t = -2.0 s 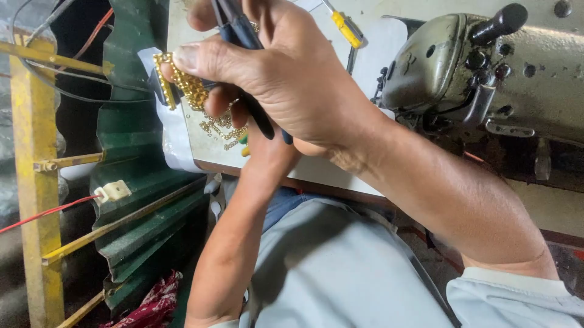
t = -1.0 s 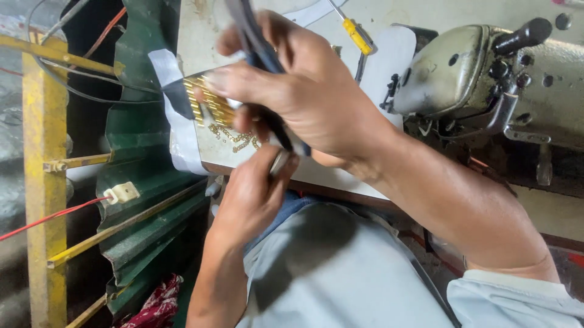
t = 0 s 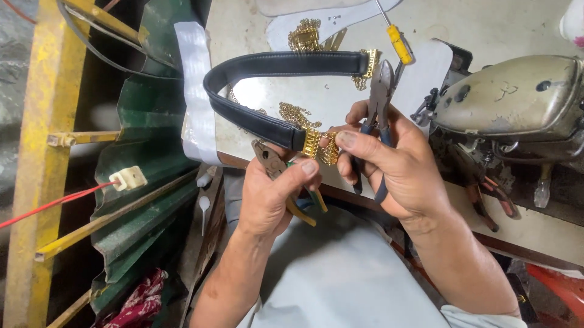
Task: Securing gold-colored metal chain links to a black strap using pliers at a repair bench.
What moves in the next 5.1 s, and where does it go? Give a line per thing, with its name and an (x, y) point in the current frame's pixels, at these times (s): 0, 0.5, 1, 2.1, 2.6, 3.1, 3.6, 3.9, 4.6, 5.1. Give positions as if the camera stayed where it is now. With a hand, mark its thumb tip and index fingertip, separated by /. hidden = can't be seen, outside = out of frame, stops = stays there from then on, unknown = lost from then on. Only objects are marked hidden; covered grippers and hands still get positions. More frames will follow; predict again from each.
black leather strap with gold end fittings: (212, 87) (209, 73) (211, 72) (214, 68) (221, 70) (224, 66) (220, 68) stops
blue-handled cutting pliers: (378, 118) (375, 111) (376, 116) (375, 125) (393, 134) (386, 158) (383, 155) (380, 156) (379, 152) (374, 151)
green and yellow-handled pliers: (285, 178) (282, 158) (282, 157) (284, 154) (295, 156) (291, 163) (290, 160) (290, 158) stops
left hand: (315, 167)/(308, 163) (318, 153)/(314, 144) (319, 150)/(320, 147) (317, 146)/(316, 155) (323, 154)/(320, 165) (326, 166)/(320, 170) (325, 156)/(323, 164) (323, 155)/(318, 161) (330, 151)/(321, 163) (320, 151)/(314, 162)
right hand: (341, 137)/(351, 118) (339, 129)/(348, 116) (337, 134)/(342, 123) (336, 141)/(342, 124) (349, 144)/(359, 128) (345, 157)/(367, 134) (341, 152)/(367, 131) (341, 153)/(367, 131) (342, 150)/(365, 128) (338, 151)/(362, 126)

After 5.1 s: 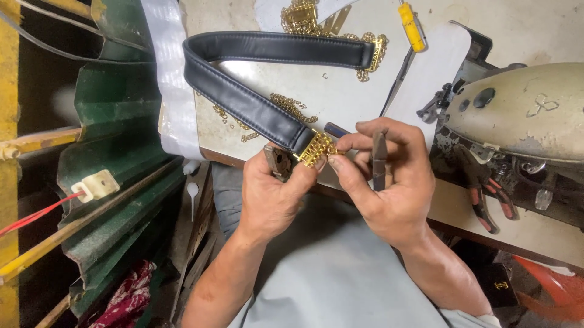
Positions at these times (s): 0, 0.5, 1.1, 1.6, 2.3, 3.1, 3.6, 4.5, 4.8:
blue-handled cutting pliers: (379, 162) (377, 158) (395, 143) (387, 154) (388, 135) (389, 138) (391, 138) (385, 143) (386, 143)
bunch of gold chains: (329, 149) (332, 148) (338, 146) (335, 146) (340, 154) (340, 157) (341, 157) (340, 168) (341, 166)
left hand: (316, 157)/(309, 169) (316, 154)/(310, 171) (327, 161)/(319, 158) (327, 156)/(319, 162) (324, 156)/(315, 174) (327, 160)/(318, 173) (324, 165)/(316, 175) (324, 172)/(327, 169) (320, 169)/(325, 169)
right hand: (336, 160)/(365, 133) (336, 158)/(364, 119) (344, 153)/(382, 117) (341, 154)/(377, 118) (347, 156)/(358, 118) (346, 159)/(358, 121) (349, 158)/(361, 120) (347, 166)/(351, 132) (349, 167)/(350, 150)

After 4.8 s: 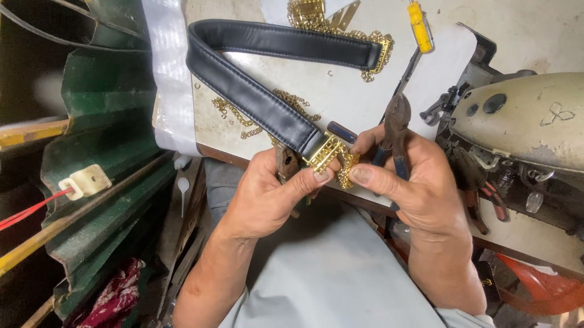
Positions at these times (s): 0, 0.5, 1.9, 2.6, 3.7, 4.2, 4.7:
black leather strap with gold end fittings: (198, 49) (197, 54) (175, 61) (179, 63) (212, 35) (228, 40) (255, 65)
blue-handled cutting pliers: (393, 146) (400, 144) (373, 146) (378, 142) (506, 96) (544, 126) (575, 150)
green and yellow-handled pliers: (288, 169) (281, 165) (239, 198) (240, 196) (219, 156) (254, 124) (266, 124)
bunch of gold chains: (347, 168) (350, 167) (310, 167) (319, 169) (346, 69) (356, 78) (355, 63)
left hand: (326, 171)/(330, 171) (314, 166)/(302, 177) (299, 179)/(295, 168) (280, 172)/(282, 168) (297, 107)/(270, 27) (343, 150)/(318, 52) (325, 137)/(342, 118)
right hand: (355, 169)/(356, 152) (359, 168)/(361, 153) (320, 167)/(325, 157) (331, 166)/(333, 157) (499, 126)/(499, 114) unknown

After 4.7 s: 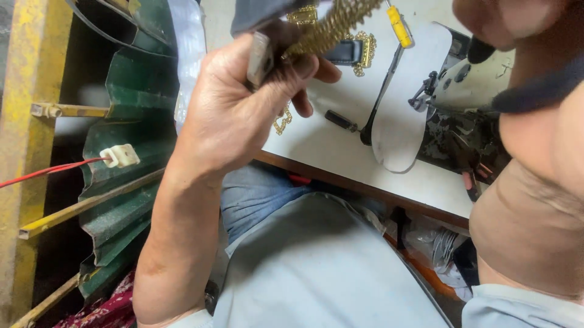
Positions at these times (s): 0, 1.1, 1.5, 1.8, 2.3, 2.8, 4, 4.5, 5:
black leather strap with gold end fittings: (255, 13) (212, 65) (197, 47) (196, 49) (204, 51) (210, 59) (193, 36) (190, 32) (192, 46)
blue-handled cutting pliers: (529, 91) (376, 95) (374, 93) (365, 101) (381, 115) (393, 99) (350, 68) (358, 74) (362, 88)
green and yellow-handled pliers: (265, 62) (292, 145) (281, 139) (274, 141) (279, 146) (270, 173) (256, 79) (266, 83) (250, 136)
bunch of gold chains: (333, 26) (332, 112) (330, 111) (324, 118) (338, 127) (349, 121) (310, 90) (316, 90) (322, 102)
left hand: (308, 67)/(323, 59) (320, 136)/(325, 103) (309, 124)/(292, 128) (306, 126)/(298, 128) (314, 134)/(315, 126) (303, 163)/(309, 158) (297, 88)/(302, 28) (294, 92)/(306, 35) (293, 122)/(287, 117)
right hand: outside/(553, 7) (344, 106)/(339, 97) (341, 107)/(339, 103) (335, 115)/(329, 107) (348, 128)/(349, 124) (364, 117)/(358, 114) (326, 87)/(320, 88) (332, 94)/(331, 93) (336, 102)/(331, 100)

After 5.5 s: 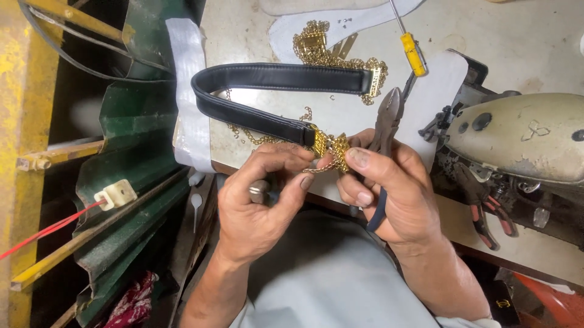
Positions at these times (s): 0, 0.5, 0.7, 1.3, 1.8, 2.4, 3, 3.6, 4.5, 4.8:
black leather strap with gold end fittings: (199, 89) (201, 88) (201, 88) (200, 90) (202, 91) (203, 90) (203, 85) (207, 83) (204, 72) (202, 71)
blue-handled cutting pliers: (381, 146) (380, 148) (379, 149) (373, 154) (371, 154) (374, 153) (370, 155) (396, 183) (359, 167) (360, 162)
green and yellow-handled pliers: (260, 190) (254, 183) (255, 184) (260, 183) (265, 175) (267, 171) (271, 154) (271, 156) (248, 148) (241, 149)
bunch of gold chains: (339, 153) (336, 155) (335, 157) (330, 159) (327, 158) (330, 153) (322, 146) (327, 145) (314, 139) (310, 141)
left hand: (309, 175)/(301, 170) (299, 173)/(290, 164) (310, 176)/(301, 160) (309, 169)/(304, 167) (307, 169)/(307, 164) (310, 166)/(310, 160) (310, 154)/(312, 150) (312, 159)/(313, 151) (301, 147)/(302, 139) (297, 146)/(300, 140)
right hand: (354, 156)/(350, 149) (350, 160)/(345, 156) (349, 162)/(350, 155) (344, 166)/(344, 156) (343, 163)/(342, 153) (346, 160)/(349, 150) (341, 170)/(338, 139) (357, 169)/(357, 160) (319, 137)/(321, 130) (316, 135)/(320, 133)

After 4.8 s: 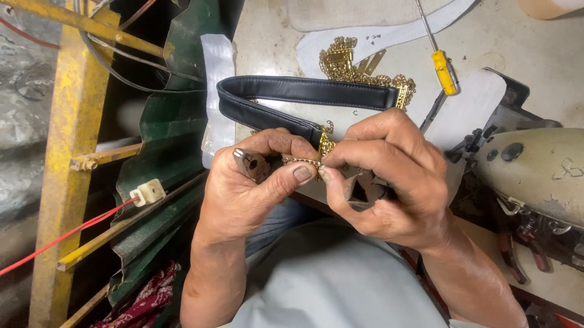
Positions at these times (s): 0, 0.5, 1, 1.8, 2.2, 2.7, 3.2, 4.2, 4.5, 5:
black leather strap with gold end fittings: (224, 94) (220, 93) (216, 94) (215, 91) (213, 92) (212, 91) (214, 90) (214, 90) (219, 95) (220, 101)
blue-handled cutting pliers: (369, 188) (375, 186) (377, 182) (388, 173) (385, 176) (379, 164) (375, 159) (390, 137) (394, 145) (384, 156)
green and yellow-handled pliers: (255, 166) (249, 167) (247, 171) (258, 196) (255, 188) (250, 184) (248, 171) (243, 196) (289, 256) (248, 242)
bunch of gold chains: (321, 162) (320, 162) (317, 163) (325, 161) (320, 160) (316, 158) (310, 160) (303, 154) (306, 160) (307, 168)
left hand: (308, 167)/(312, 160) (309, 167)/(304, 156) (302, 166)/(306, 159) (310, 171)/(317, 156) (306, 169)/(314, 155) (305, 164)/(308, 154) (298, 155)/(304, 156) (248, 161)/(275, 157) (308, 242)/(304, 244) (265, 235)/(235, 226)
right hand: (327, 158)/(330, 157) (325, 162)/(331, 156) (323, 158)/(330, 153) (328, 160)/(339, 152) (325, 161)/(329, 148) (321, 155)/(329, 150) (316, 157)/(327, 151) (323, 142)/(335, 136) (329, 148)/(339, 141) (324, 159)/(329, 155)

